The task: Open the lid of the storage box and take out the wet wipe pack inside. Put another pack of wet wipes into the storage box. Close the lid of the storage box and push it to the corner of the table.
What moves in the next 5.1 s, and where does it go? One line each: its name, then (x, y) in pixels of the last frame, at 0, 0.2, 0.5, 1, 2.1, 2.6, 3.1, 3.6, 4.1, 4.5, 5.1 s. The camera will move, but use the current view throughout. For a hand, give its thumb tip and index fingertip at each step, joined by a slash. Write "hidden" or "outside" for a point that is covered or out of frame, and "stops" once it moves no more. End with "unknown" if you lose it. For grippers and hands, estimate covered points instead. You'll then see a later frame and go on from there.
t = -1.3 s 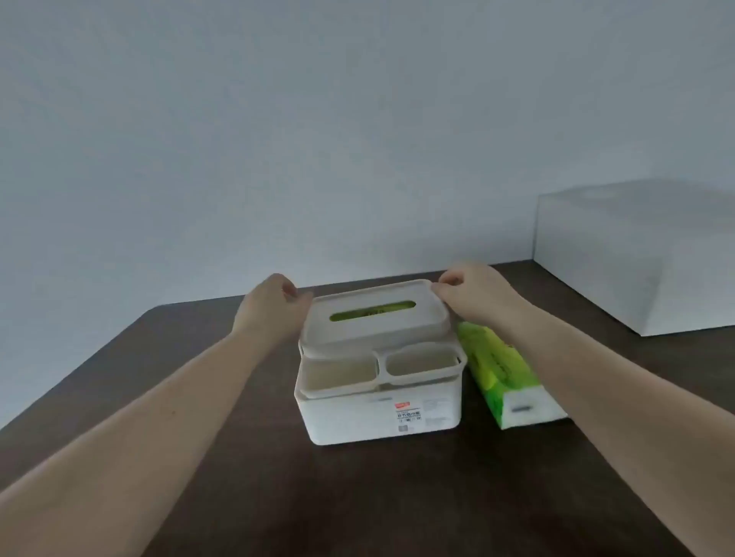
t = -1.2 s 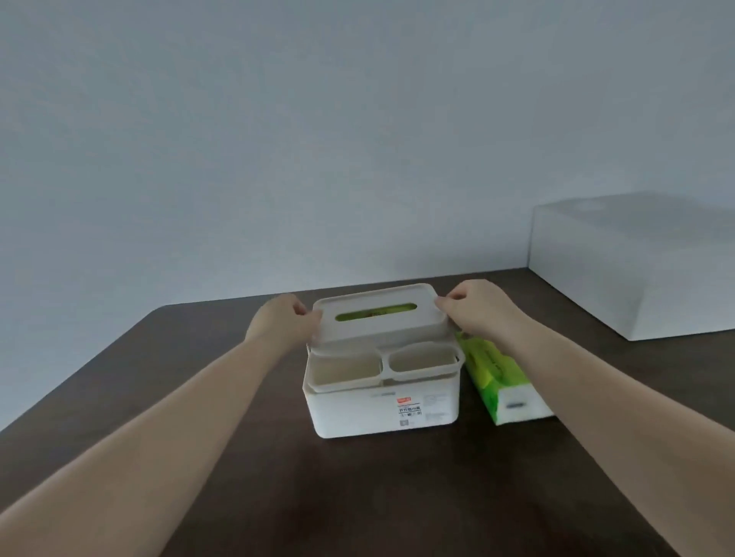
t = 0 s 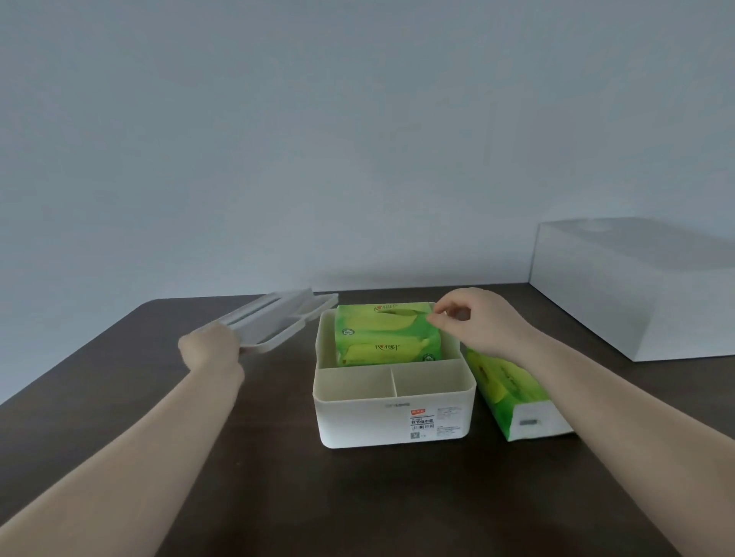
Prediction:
white slotted box lid: (279, 339) (264, 339) (283, 339) (279, 339) (279, 339) (278, 332) (281, 284) (375, 285) (396, 327) (391, 335) (391, 340)
green wet wipe pack: (387, 334) (387, 334) (395, 329) (384, 250) (349, 290) stops
green wet wipe pack with white end: (517, 393) (517, 393) (517, 393) (517, 393) (413, 303) (367, 338) (390, 366) stops
right hand: (426, 312)/(430, 311) (414, 344)/(411, 307) (425, 330)/(424, 332) (419, 267)/(421, 262) (402, 325)/(371, 241) (371, 355)/(354, 318) (408, 288)/(401, 292) (432, 266)/(436, 271) (465, 340)/(469, 343) (426, 327)/(454, 348) (461, 328)/(474, 333)

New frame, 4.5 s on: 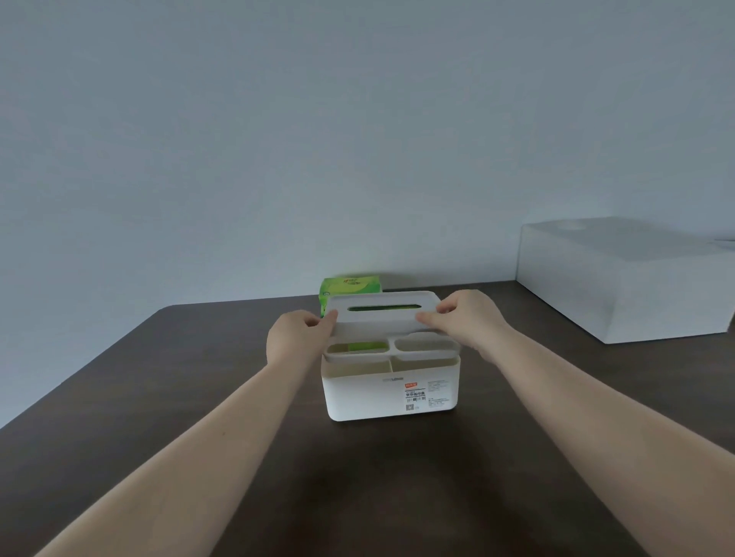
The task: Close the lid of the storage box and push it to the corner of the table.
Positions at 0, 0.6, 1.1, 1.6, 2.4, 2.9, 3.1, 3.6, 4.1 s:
white storage box: (390, 373) (390, 373) (390, 373) (390, 373) (390, 373) (389, 372) (397, 368) (463, 323) (491, 295)
white slotted box lid: (387, 323) (388, 328) (386, 332) (386, 331) (384, 331) (386, 330) (394, 328) (460, 290) (488, 267)
green wet wipe pack with white end: (373, 343) (373, 343) (373, 343) (373, 343) (373, 343) (390, 329) (403, 329) (477, 272) (497, 248)
left hand: (330, 311)/(328, 333) (325, 322)/(318, 314) (323, 322)/(338, 322) (323, 324)/(334, 321) (325, 316)/(327, 339) (341, 371)/(342, 389) (342, 369)/(345, 375) (432, 311)/(422, 324) (459, 299)/(458, 304)
right hand: (416, 314)/(442, 333) (448, 315)/(457, 317) (445, 313)/(443, 329) (446, 313)/(442, 331) (439, 310)/(432, 321) (445, 352)/(451, 367) (472, 362)/(462, 374) (526, 312)/(520, 326) (547, 288)/(542, 294)

